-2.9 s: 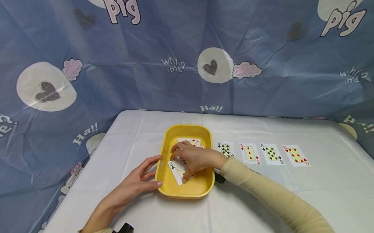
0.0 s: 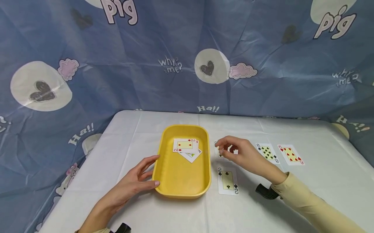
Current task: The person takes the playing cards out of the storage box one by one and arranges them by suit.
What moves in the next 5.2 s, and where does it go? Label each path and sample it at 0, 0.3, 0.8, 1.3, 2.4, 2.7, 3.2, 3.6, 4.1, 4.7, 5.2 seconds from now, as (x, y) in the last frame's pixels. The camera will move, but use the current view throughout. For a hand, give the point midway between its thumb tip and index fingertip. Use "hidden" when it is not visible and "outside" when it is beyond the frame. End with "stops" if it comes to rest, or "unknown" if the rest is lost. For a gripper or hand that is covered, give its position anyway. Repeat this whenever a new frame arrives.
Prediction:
two of diamonds card: (185, 145) (185, 145) (182, 146) (180, 158) (173, 156) (178, 149) (216, 149) (246, 173) (254, 183) stops
right hand: (213, 151) (192, 146) (175, 143) (171, 155) (169, 147) (174, 141) (214, 141) (242, 165) (250, 176) (219, 158) (181, 151)

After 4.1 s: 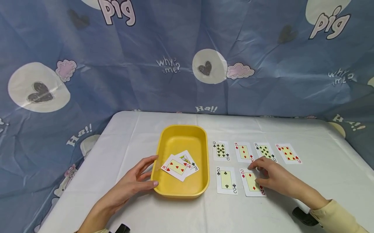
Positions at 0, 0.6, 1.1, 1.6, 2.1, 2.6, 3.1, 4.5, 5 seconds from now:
king of spades card: (186, 161) (186, 161) (186, 161) (186, 166) (185, 166) (179, 155) (180, 156) (175, 152) (181, 146)
right hand: (248, 175) (217, 157) (180, 150) (174, 159) (178, 157) (175, 152) (170, 151) (171, 147) (178, 139)

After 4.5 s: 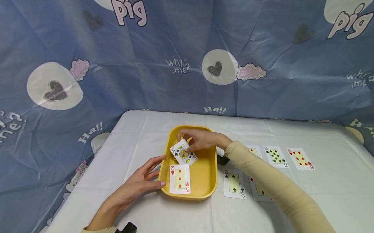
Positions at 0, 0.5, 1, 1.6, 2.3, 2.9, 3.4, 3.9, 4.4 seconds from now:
king of spades card: (183, 153) (190, 147) (220, 149) (272, 172) (294, 187) stops
right hand: (179, 147) (186, 140) (218, 139) (266, 163) (285, 181) (284, 172) (241, 163) (189, 170) (179, 166)

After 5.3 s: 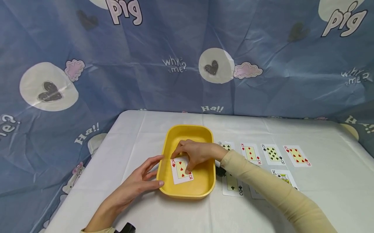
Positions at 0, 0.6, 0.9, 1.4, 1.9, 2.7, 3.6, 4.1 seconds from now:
three of hearts card: (182, 170) (180, 163) (180, 162) (189, 157) (207, 157) (261, 159) (318, 183) (314, 182)
right hand: (175, 167) (172, 161) (173, 157) (185, 150) (205, 150) (258, 150) (309, 173) (308, 175)

